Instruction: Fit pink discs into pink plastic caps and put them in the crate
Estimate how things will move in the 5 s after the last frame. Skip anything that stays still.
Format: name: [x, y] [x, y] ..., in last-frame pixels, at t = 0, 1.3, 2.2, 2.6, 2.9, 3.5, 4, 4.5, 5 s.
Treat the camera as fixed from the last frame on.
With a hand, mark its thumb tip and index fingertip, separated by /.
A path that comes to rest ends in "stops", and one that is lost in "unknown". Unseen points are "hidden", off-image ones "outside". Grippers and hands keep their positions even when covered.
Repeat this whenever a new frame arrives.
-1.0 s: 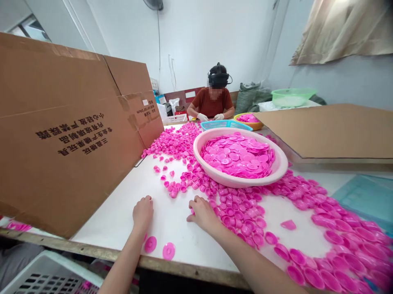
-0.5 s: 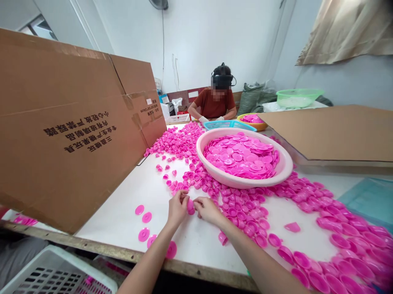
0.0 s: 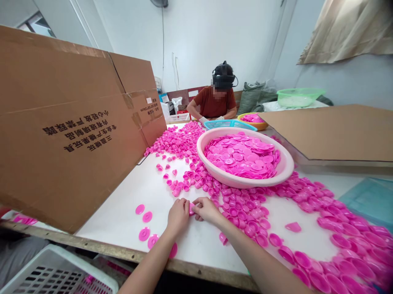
pink disc: [191, 208] [95, 255] hidden hidden hidden hidden hidden hidden hidden
pink plastic cap: [192, 212] [95, 258] hidden hidden hidden hidden hidden hidden hidden
pink disc: [147, 216] [147, 216] [170, 210] [190, 213] [193, 213] hidden hidden hidden hidden
left hand: [188, 202]/[189, 207] [100, 237]/[97, 245] [169, 205]/[172, 204] [188, 206]/[191, 207] [190, 207]/[191, 210] [191, 197]/[193, 196] [184, 202]/[186, 199] [76, 275]/[76, 278] [146, 205]/[143, 205]
right hand: [192, 208]/[192, 206] [207, 200]/[208, 195] [193, 219]/[189, 210] [193, 209]/[193, 212] [191, 213]/[193, 212] [192, 216]/[193, 212] [189, 218]/[187, 216] [204, 200]/[202, 196] [194, 213]/[189, 210]

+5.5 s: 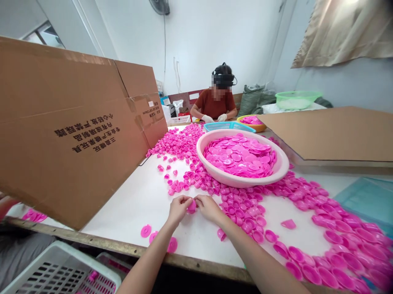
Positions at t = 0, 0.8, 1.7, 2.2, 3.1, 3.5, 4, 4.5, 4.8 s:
pink disc: [192, 205] [192, 208] [188, 214] hidden hidden hidden hidden hidden hidden
pink plastic cap: [192, 210] [192, 211] [188, 217] hidden hidden hidden hidden hidden hidden
pink disc: [146, 231] [146, 231] [146, 231] [146, 231] [181, 210] [192, 215] [189, 211] [189, 212] [193, 215]
right hand: [197, 201]/[192, 202] [197, 207]/[194, 200] [196, 203]/[195, 199] [213, 195]/[205, 185] [197, 201]/[191, 202] [193, 209]/[189, 208] [190, 206]/[187, 203] [189, 208]/[189, 208] [189, 209]/[191, 209]

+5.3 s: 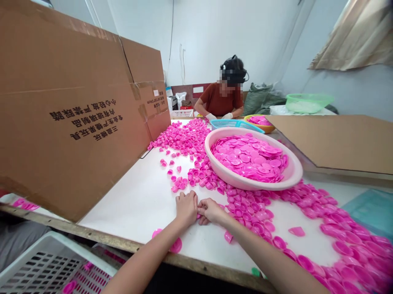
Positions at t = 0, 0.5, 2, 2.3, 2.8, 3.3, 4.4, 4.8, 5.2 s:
pink disc: [157, 234] [157, 234] [193, 214] [194, 216] [195, 222] [193, 223] hidden hidden hidden
pink disc: [176, 245] [176, 245] [176, 245] [176, 245] [176, 245] [176, 245] [183, 225] [199, 218] [198, 220]
left hand: [198, 197]/[197, 200] [74, 263]/[68, 270] [192, 216]/[190, 212] [193, 218]/[193, 217] [195, 202]/[192, 202] [193, 204]/[190, 206] [185, 226]/[181, 228] [197, 225]/[197, 225] [199, 228]/[200, 227]
right hand: [194, 210]/[197, 211] [213, 187]/[205, 185] [196, 211]/[194, 208] [196, 214]/[194, 214] [192, 217]/[196, 218] [192, 217]/[195, 221] [202, 212]/[197, 210] [202, 216]/[198, 211] [201, 221]/[198, 216]

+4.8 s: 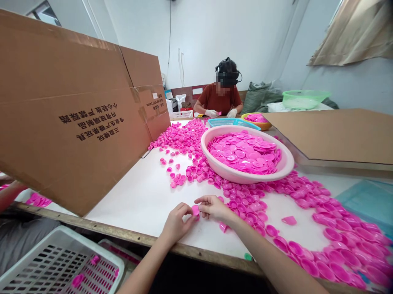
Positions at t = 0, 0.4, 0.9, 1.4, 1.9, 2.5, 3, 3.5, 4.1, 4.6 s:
pink disc: [195, 210] [195, 212] [196, 215] [198, 217] [198, 218] [198, 218] [198, 218] [198, 218] [199, 217] [158, 218]
pink plastic cap: [196, 216] [196, 216] [196, 218] [198, 220] [198, 220] [198, 220] [198, 221] [198, 221] [198, 220] [155, 220]
left hand: [193, 215]/[193, 215] [195, 218]/[196, 218] [193, 200]/[191, 204] [195, 198]/[195, 200] [196, 198]/[196, 201] [195, 198]/[196, 201] [196, 199]/[196, 202] [196, 198]/[196, 202] [195, 198]/[196, 191] [157, 202]/[153, 194]
right hand: [198, 208]/[195, 203] [198, 213]/[195, 209] [195, 212]/[196, 212] [195, 210]/[197, 213] [194, 211]/[197, 213] [194, 211]/[197, 213] [196, 211]/[197, 213] [196, 211]/[198, 213] [198, 212]/[197, 212] [199, 209]/[198, 207]

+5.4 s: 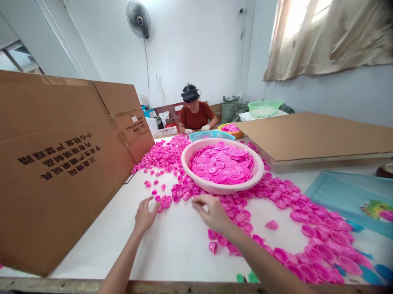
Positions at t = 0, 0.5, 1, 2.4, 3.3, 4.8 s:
handful of pink discs: hidden hidden [207, 176] [237, 156] [244, 220] [199, 240]
bunch of pink plastic caps: [230, 220] [230, 220] [230, 220] [211, 224] [180, 219] [147, 217]
left hand: [158, 203]/[152, 198] [179, 198]/[176, 192] [192, 199]/[187, 191] [235, 240]/[227, 212] [219, 242]/[216, 219] [167, 230]/[162, 219]
right hand: [196, 203]/[192, 203] [221, 185]/[218, 171] [216, 184]/[211, 172] [240, 157]/[239, 149] [255, 216]/[246, 205] [203, 224]/[199, 217]

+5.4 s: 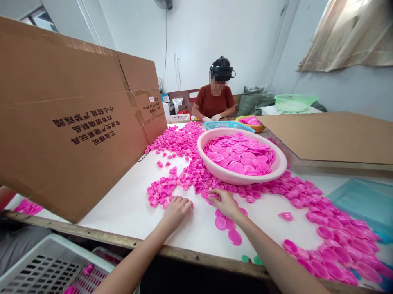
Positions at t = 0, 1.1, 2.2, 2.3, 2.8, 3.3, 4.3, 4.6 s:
pink disc: [212, 197] [193, 211] [190, 217] [189, 221] [188, 220] [81, 283] hidden hidden
pink plastic cap: [190, 206] [192, 214] [189, 220] [189, 224] [188, 223] [80, 286] hidden hidden
pink disc: hidden hidden hidden hidden [205, 193] [206, 194] [200, 205] [194, 211]
left hand: [187, 207]/[191, 208] [195, 210]/[191, 196] [189, 198]/[188, 199] [165, 207]/[165, 208] [190, 227]/[187, 212] [97, 257]/[86, 251] [195, 216]/[193, 212] [196, 215]/[192, 215]
right hand: [210, 196]/[207, 193] [192, 207]/[193, 205] [191, 211]/[189, 209] [193, 207]/[190, 205] [206, 191]/[201, 189] [206, 196]/[204, 193] [198, 202]/[197, 200] [193, 209]/[193, 208]

